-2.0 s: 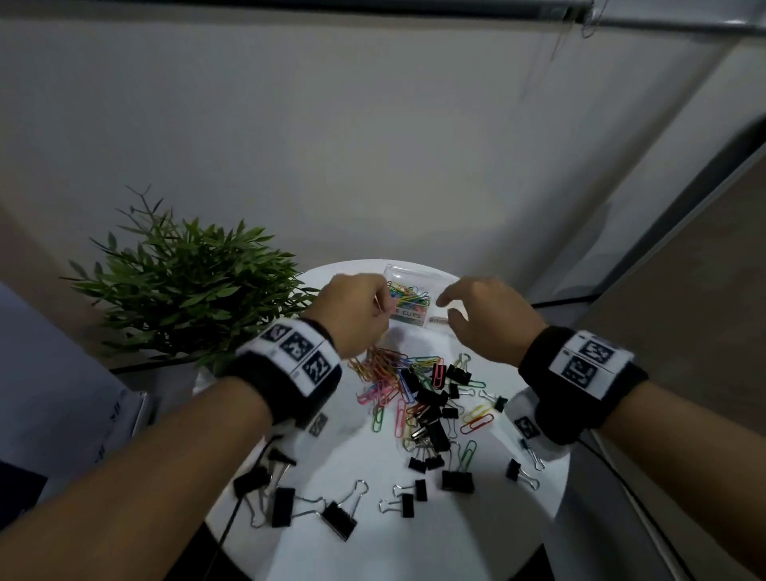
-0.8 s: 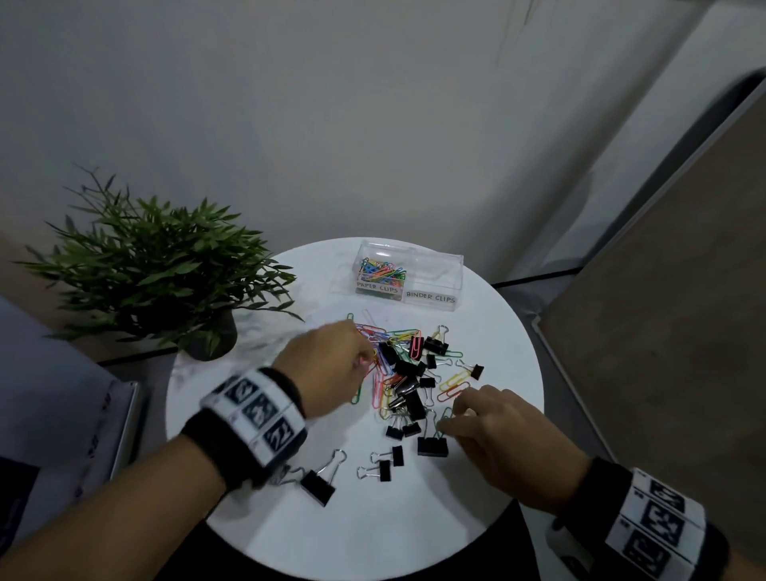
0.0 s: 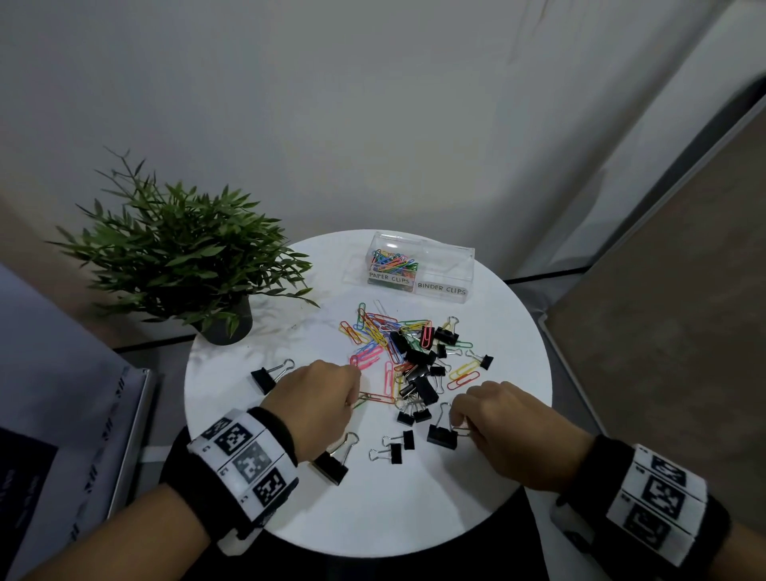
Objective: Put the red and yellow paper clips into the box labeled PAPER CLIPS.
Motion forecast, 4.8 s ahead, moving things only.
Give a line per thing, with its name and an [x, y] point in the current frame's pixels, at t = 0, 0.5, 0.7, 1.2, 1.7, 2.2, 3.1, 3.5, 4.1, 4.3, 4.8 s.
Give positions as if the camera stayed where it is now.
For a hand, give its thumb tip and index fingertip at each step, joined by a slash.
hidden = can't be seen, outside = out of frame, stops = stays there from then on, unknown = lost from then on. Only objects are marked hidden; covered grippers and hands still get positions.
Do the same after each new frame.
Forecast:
green paper clip: [462, 431] [464, 436] [462, 438] [466, 348] [419, 258] hidden hidden hidden hidden hidden hidden
green paper clip: [358, 404] [349, 404] [348, 400] [352, 358] hidden hidden hidden hidden hidden hidden hidden
red paper clip: [376, 398] [369, 392] [364, 381] [355, 376] [353, 379] [353, 379] [353, 379] [345, 399] [346, 409] [362, 351] [393, 234]
pink paper clip: hidden hidden hidden [344, 389] [344, 389] [344, 389] [344, 397] [332, 407] [381, 503] stops
red paper clip: [463, 380] [463, 380] [463, 380] [463, 380] [463, 380] [463, 380] [455, 386] [461, 399] [467, 364] [465, 350] [440, 289]
left hand: [346, 400]/[350, 403] [331, 402]/[352, 396] [330, 402]/[351, 394] [334, 363]/[352, 351] [379, 252]/[396, 254] [374, 275]/[390, 267] [298, 466]/[323, 448] [317, 407]/[334, 398] [330, 392]/[328, 401] [340, 362]/[336, 369] [384, 228]/[388, 229]
right hand: [478, 426]/[455, 427] [483, 439]/[487, 445] [480, 435]/[487, 440] [481, 378]/[469, 387] [429, 247]/[415, 243] [423, 257]/[403, 256] [476, 383]/[458, 393] [475, 391]/[459, 394] [480, 363]/[475, 368] [469, 346]/[452, 347] [454, 295]/[442, 301]

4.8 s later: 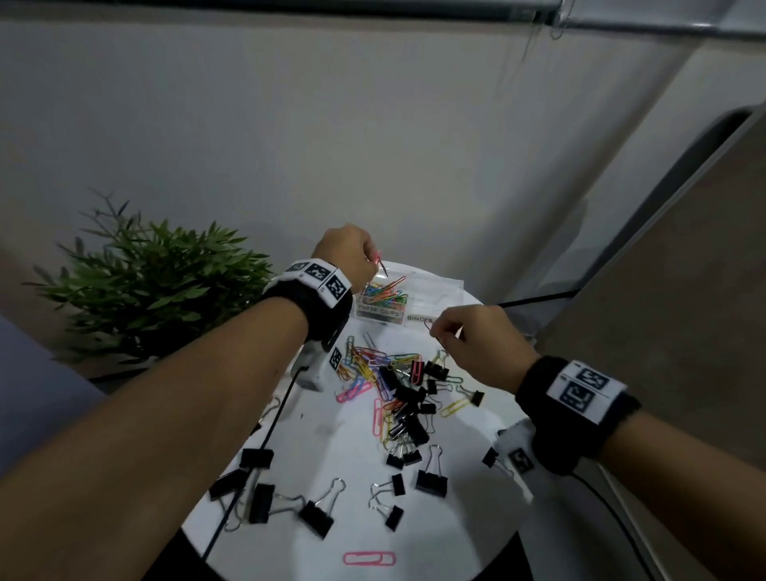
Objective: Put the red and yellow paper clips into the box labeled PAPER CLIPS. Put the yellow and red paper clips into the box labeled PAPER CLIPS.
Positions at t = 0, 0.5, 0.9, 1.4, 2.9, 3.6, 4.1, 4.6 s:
red paper clip: [382, 266] [375, 289] hidden hidden hidden hidden hidden hidden
pink paper clip: [369, 558] [369, 558] [369, 558] [382, 569] hidden hidden hidden hidden
red paper clip: [429, 325] [383, 284] hidden hidden hidden hidden hidden hidden
yellow paper clip: [454, 407] [454, 407] [454, 407] [454, 407] [450, 423] [429, 337] [407, 294] hidden
left hand: [372, 263]/[376, 263] [366, 300]/[375, 281] [346, 454]/[361, 444] outside [341, 364]/[349, 367] [361, 298]/[361, 309] [376, 283]/[378, 286] [363, 319]/[378, 319]
right hand: [443, 332]/[430, 337] [399, 288]/[385, 292] [406, 309]/[389, 301] [494, 403]/[476, 404] [466, 416]/[455, 421] [438, 336]/[428, 336] [412, 287]/[403, 283] [402, 289]/[389, 290]

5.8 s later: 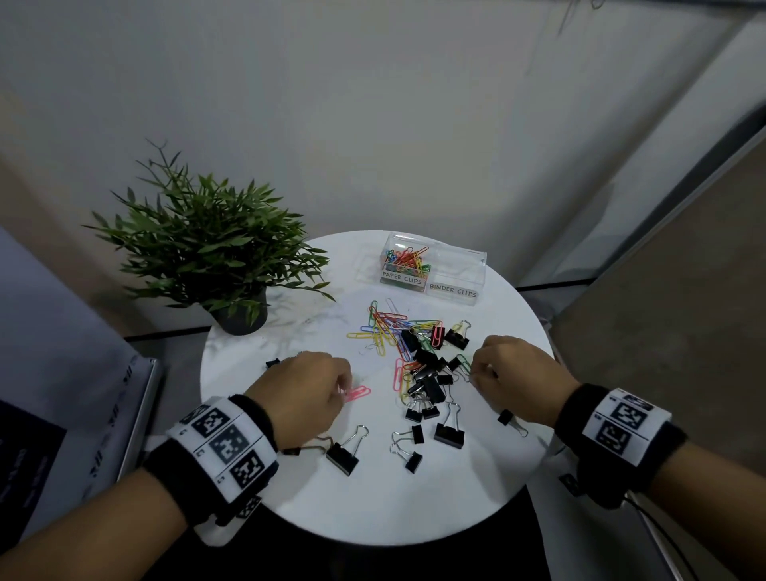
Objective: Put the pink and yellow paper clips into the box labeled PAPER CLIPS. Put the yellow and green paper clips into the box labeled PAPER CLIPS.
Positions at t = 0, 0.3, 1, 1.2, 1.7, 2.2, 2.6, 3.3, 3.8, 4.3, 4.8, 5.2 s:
pink paper clip: [357, 393] [346, 395] [346, 395] [346, 395] [346, 395] [353, 391] [379, 320] [412, 255] hidden hidden hidden hidden
green paper clip: [464, 363] [465, 354] [472, 344] [474, 341] [464, 318] [454, 295] [446, 277] hidden hidden hidden hidden hidden
red paper clip: [438, 337] [438, 337] [438, 337] [438, 337] [438, 337] [438, 337] [438, 337] [438, 337] [438, 337] [438, 335] [439, 304] [422, 253]
left hand: [342, 390]/[350, 389] [339, 366]/[330, 362] [317, 362]/[324, 365] [318, 365]/[321, 365] [321, 368]/[342, 364] [344, 389]/[336, 394] [379, 325]/[369, 331] [401, 252]/[402, 244] [411, 302]/[413, 306] [400, 357]/[413, 362] [374, 318]/[381, 318] [385, 254]/[399, 261]
right hand: [479, 370]/[475, 380] [474, 368]/[472, 367] [487, 365]/[480, 370] [485, 343]/[477, 341] [489, 352]/[466, 362] [484, 345]/[462, 350] [455, 281]/[438, 279] [422, 260]/[421, 261] [442, 307]/[422, 302] [444, 334]/[434, 336] [454, 308]/[444, 308] [438, 258]/[424, 260]

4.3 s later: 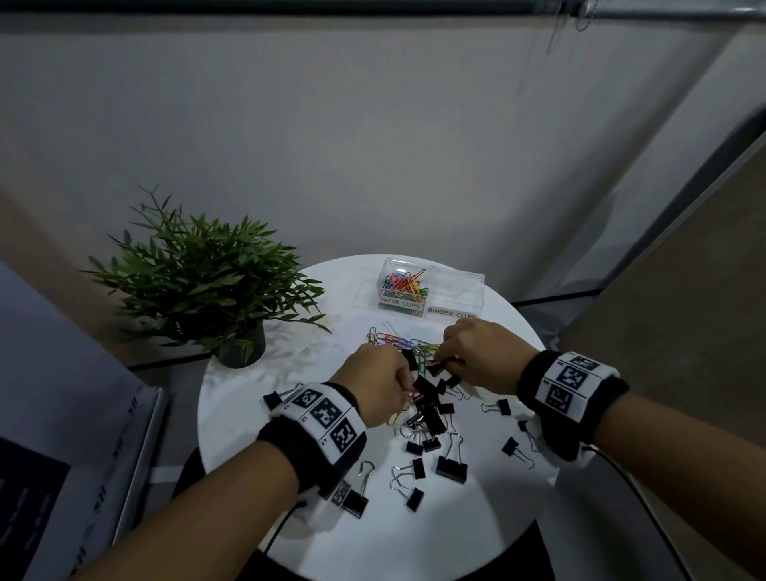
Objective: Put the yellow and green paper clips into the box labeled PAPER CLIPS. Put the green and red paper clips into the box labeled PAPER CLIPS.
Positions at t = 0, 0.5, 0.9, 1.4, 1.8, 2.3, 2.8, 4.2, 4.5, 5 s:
red paper clip: [437, 362] [437, 330] [418, 278] hidden hidden hidden hidden hidden hidden hidden
pink paper clip: [395, 405] [395, 405] [395, 405] [395, 405] [381, 417] [375, 417] [371, 422] [373, 403] hidden hidden
left hand: [398, 387]/[412, 391] [370, 349]/[377, 348] [380, 282]/[395, 288] [400, 312]/[410, 302] [378, 419]/[401, 393] [376, 411]/[388, 402] [364, 409]/[373, 420] [358, 398]/[360, 396] [391, 401]/[391, 402] [384, 406]/[385, 406]
right hand: [443, 361]/[433, 363] [451, 334]/[441, 334] [434, 283]/[420, 285] [419, 305]/[404, 295] [443, 438]/[429, 400] [477, 380]/[475, 391] [460, 366]/[456, 367] [464, 359]/[463, 365] [460, 344]/[441, 345] [443, 353]/[443, 362]

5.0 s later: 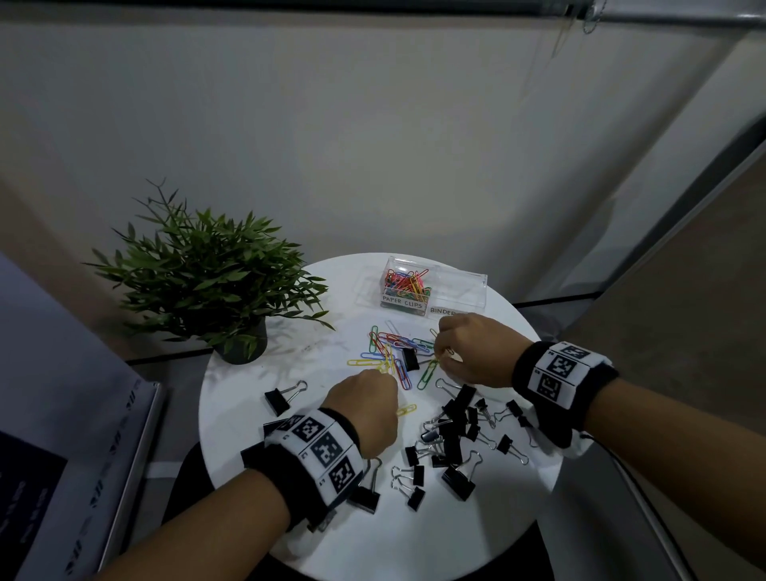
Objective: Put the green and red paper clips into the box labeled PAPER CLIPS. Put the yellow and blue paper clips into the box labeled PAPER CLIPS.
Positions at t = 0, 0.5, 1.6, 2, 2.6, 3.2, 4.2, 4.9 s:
yellow paper clip: [406, 410] [404, 412] [406, 274] hidden hidden hidden hidden hidden
green paper clip: [427, 375] [425, 375] [424, 273] hidden hidden hidden hidden hidden
green paper clip: hidden hidden [429, 343] [429, 343] [429, 343] [424, 346] [428, 328] [424, 275]
yellow paper clip: hidden hidden [374, 374] [374, 374] [374, 374] [381, 382] [369, 363] [387, 296]
left hand: [386, 405]/[387, 405] [384, 405]/[384, 409] [400, 272]/[407, 264] [386, 280]/[396, 275] [380, 325]/[389, 332] [357, 375]/[360, 374] [349, 351]/[352, 355] [380, 307]/[384, 304]
right hand: [446, 353]/[446, 362] [435, 354]/[441, 363] [427, 256]/[425, 261] [423, 277]/[410, 262] [423, 286]/[416, 287] [445, 342]/[443, 352] [449, 332]/[451, 341] [433, 290]/[424, 292]

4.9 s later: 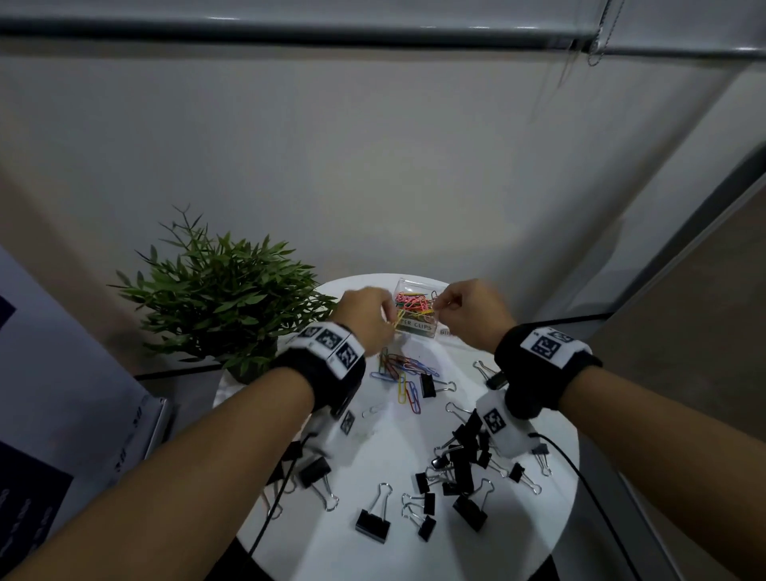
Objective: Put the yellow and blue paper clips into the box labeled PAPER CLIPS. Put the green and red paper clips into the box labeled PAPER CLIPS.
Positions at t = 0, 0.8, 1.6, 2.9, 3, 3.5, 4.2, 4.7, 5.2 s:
blue paper clip: [382, 377] hidden [381, 377] [390, 362] [392, 357] [403, 332] [416, 303] stops
blue paper clip: [427, 370] hidden [434, 382] [447, 324] [442, 310] [436, 308] [429, 305] stops
green paper clip: [383, 358] [383, 358] [383, 358] [383, 358] [383, 358] [383, 362] [382, 367] [386, 392] [383, 394]
left hand: [390, 330]/[394, 327] [397, 359]/[405, 359] [364, 409]/[366, 403] [380, 368]/[370, 367] [396, 329]/[392, 333] [414, 298]/[422, 298] [363, 390]/[376, 380] [364, 389]/[367, 391] [351, 396]/[368, 380]
right hand: [443, 314]/[434, 315] [424, 357]/[418, 356] [440, 384]/[449, 385] [450, 316]/[438, 319] [447, 309]/[436, 310] [434, 298]/[425, 299] [424, 360]/[411, 365] [409, 362]/[421, 362] [430, 367]/[430, 368]

